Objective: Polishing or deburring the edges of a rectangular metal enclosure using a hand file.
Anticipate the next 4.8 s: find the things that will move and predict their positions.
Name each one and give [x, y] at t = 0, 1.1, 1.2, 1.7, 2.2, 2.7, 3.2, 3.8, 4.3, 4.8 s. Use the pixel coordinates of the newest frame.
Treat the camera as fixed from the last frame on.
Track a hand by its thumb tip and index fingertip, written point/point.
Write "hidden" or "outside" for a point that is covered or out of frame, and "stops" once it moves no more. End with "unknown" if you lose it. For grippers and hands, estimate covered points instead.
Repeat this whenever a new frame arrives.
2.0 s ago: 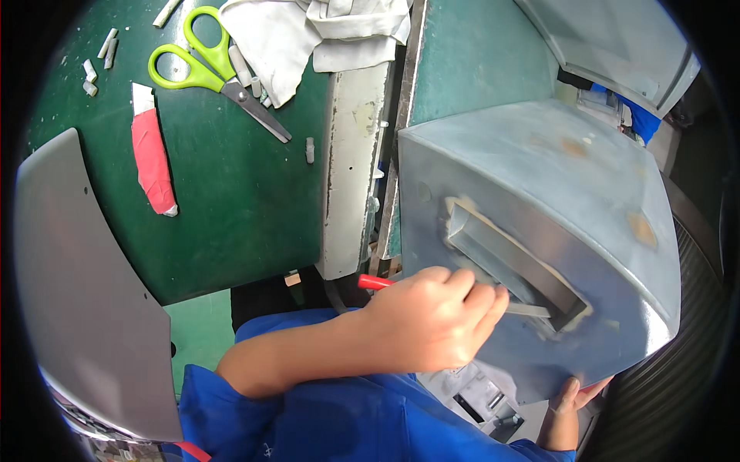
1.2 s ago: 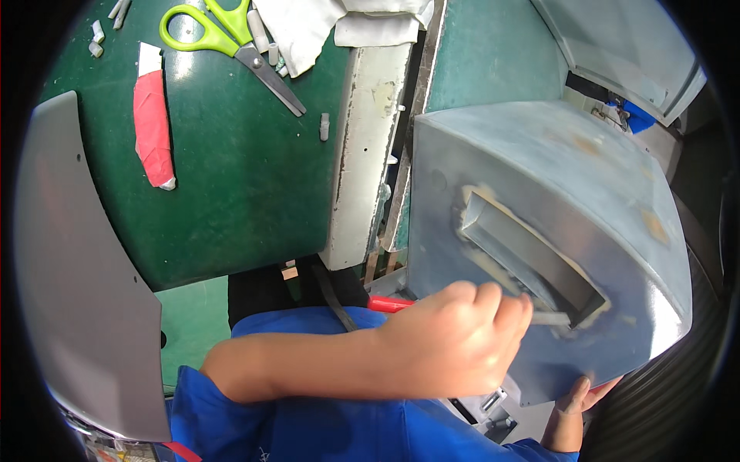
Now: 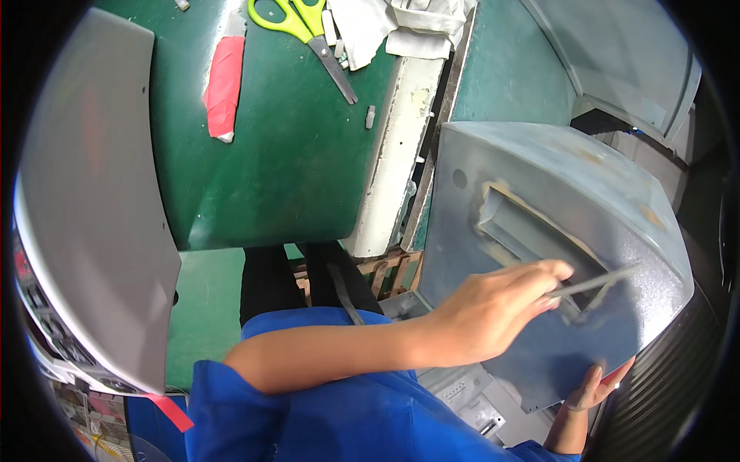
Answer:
red-handled hand file: [549, 296] [535, 316] [535, 317] [546, 317] [556, 323] [553, 329] [541, 302] [532, 251] [530, 242] [526, 229]
left hand: [543, 307]/[558, 288] [533, 318]/[519, 321] [532, 320]/[519, 323] [540, 330]/[537, 324] [549, 331]/[550, 322] [545, 337]/[547, 330] [541, 301]/[539, 300] [537, 256]/[534, 259] [537, 247]/[537, 249] [541, 235]/[541, 233]
right hand: [592, 375]/[624, 345] [622, 377]/[643, 340] [625, 376]/[645, 338] [623, 376]/[649, 349] [629, 377]/[651, 339] [630, 375]/[649, 342] [622, 376]/[645, 332] [621, 376]/[648, 336] [624, 371]/[645, 333] [628, 368]/[645, 334]

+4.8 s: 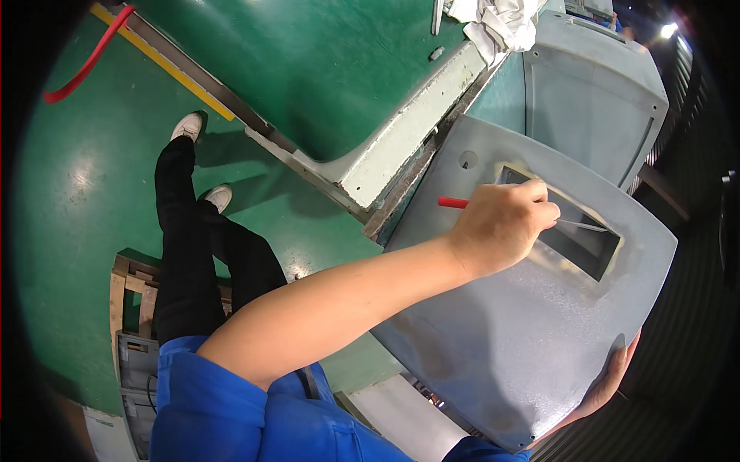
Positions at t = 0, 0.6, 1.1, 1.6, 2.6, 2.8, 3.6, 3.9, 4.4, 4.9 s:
red-handled hand file: [527, 216] [538, 219] [538, 217] [543, 218] [528, 206] [581, 188] [639, 187] [688, 154] [632, 204] [624, 196]
gray enclosure with rectangular recess: [520, 275] hidden hidden hidden [522, 279] [528, 285] [536, 295] stops
left hand: [542, 221]/[543, 218] [547, 221]/[552, 220] [546, 220]/[556, 220] [552, 222]/[559, 220] [540, 223]/[539, 221] [588, 236]/[584, 233] [623, 249]/[627, 243] [654, 246]/[658, 231] [609, 255]/[610, 247] [607, 250]/[605, 247]

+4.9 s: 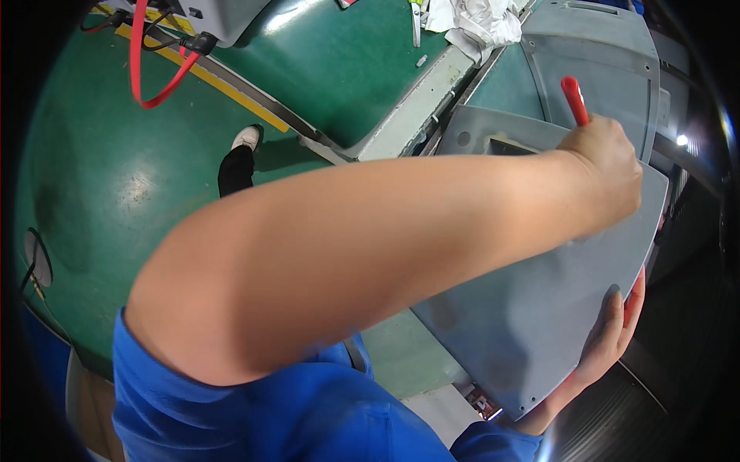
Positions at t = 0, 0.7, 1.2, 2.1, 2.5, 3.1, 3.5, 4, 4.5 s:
red-handled hand file: [589, 141] [586, 125] [591, 126] [418, 153] [480, 191] [582, 265] [556, 251] [573, 264] [568, 259]
gray enclosure with rectangular recess: [536, 256] [535, 266] [540, 261] [532, 247] [533, 250] [536, 256] [530, 258] [533, 243] [566, 256]
left hand: [581, 193]/[583, 193] [587, 184]/[594, 179] [594, 186]/[605, 180] [436, 151]/[434, 142] [497, 192]/[491, 184] [593, 272]/[589, 258] [553, 251]/[552, 236] [587, 226]/[577, 233] [589, 216]/[571, 223]
right hand: [620, 293]/[635, 267] [621, 293]/[635, 266] [628, 295]/[640, 268] [619, 346]/[638, 323] [622, 352]/[639, 331] [628, 334]/[645, 321] [613, 336]/[622, 323] [605, 305]/[615, 277] [598, 297]/[613, 263]

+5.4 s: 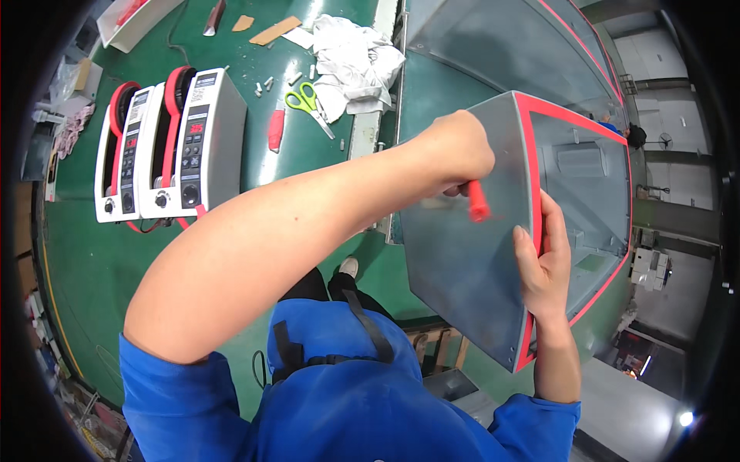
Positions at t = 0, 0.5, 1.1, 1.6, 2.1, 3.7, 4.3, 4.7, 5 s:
red-handled hand file: [472, 182] [486, 167] [421, 212] [375, 235] [433, 224] [470, 163] [434, 136] [435, 148] [433, 139]
gray enclosure with rectangular recess: [518, 225] [517, 231] [498, 230] [480, 222] [498, 217] [455, 220] stops
left hand: [471, 167]/[473, 184] [483, 168]/[483, 179] [441, 186]/[440, 202] [380, 223]/[390, 214] [430, 226]/[437, 196] [465, 233]/[452, 205] [456, 234]/[438, 196] [453, 236]/[438, 198] [449, 236]/[436, 198]
right hand: [519, 231]/[532, 191] [521, 229]/[529, 188] [524, 221]/[536, 180] [552, 230]/[573, 196] [575, 229]/[598, 196] [470, 182]/[508, 169] [414, 101]/[444, 104] [409, 110]/[458, 123] [413, 98]/[447, 110]

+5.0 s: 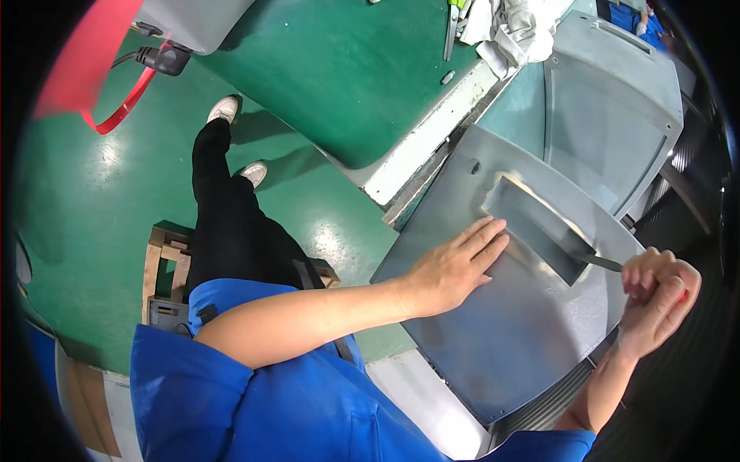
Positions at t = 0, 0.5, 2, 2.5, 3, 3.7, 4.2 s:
red-handled hand file: [634, 271] [628, 284] hidden [644, 274] [620, 257] [634, 259] [635, 264]
gray enclosure with rectangular recess: [513, 275] [514, 273] [507, 268] [503, 270] stops
left hand: [484, 276]/[503, 235] [483, 276]/[502, 234] [577, 289]/[585, 251] [539, 304]/[557, 277] [517, 273]/[537, 246] [514, 269]/[534, 243] [510, 266]/[530, 241]
right hand: [685, 291]/[665, 284] [676, 312]/[655, 302] unknown

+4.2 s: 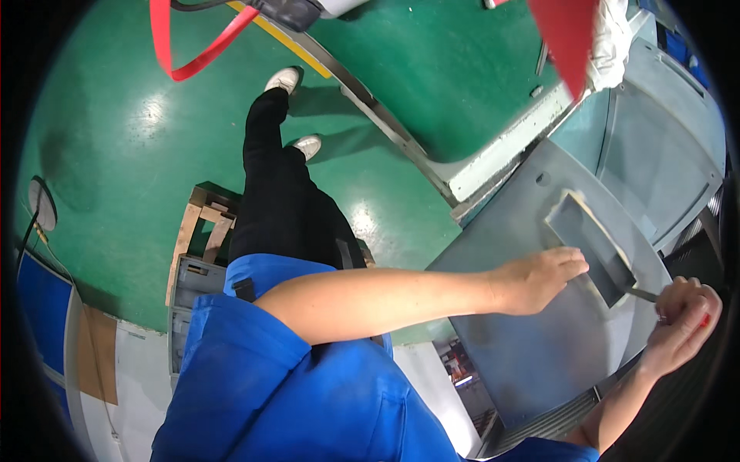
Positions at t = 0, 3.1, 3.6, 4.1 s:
red-handled hand file: [668, 303] hidden hidden [600, 423]
left hand: [562, 284]/[583, 264] [611, 289]/[621, 284] [640, 271]/[638, 268] [608, 347]/[590, 352]

